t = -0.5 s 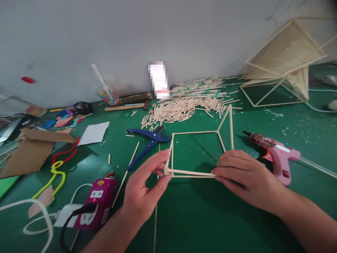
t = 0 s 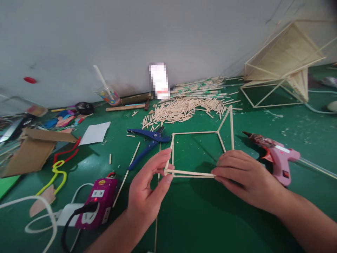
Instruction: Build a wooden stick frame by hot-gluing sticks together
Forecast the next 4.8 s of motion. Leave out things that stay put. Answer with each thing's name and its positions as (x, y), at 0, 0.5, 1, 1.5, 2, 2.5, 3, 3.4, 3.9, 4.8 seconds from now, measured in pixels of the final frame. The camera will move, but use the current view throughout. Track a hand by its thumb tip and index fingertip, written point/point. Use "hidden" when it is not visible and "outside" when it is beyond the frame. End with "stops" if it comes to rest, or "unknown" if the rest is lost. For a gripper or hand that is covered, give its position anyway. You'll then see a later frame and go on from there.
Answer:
left hand: (168, 176)/(169, 158) (177, 177)/(177, 160) (182, 173)/(182, 173) (184, 174)/(181, 173) (185, 176)/(179, 175) (185, 175)/(179, 174) (185, 175)/(179, 174) stops
right hand: (219, 177)/(213, 177) (220, 177)/(212, 176) (220, 176)/(212, 176) (220, 176)/(213, 177) (219, 176)/(213, 177) (231, 165)/(222, 161) (235, 164)/(227, 164) (228, 164)/(227, 174) (229, 164)/(228, 175) (228, 165)/(231, 175)

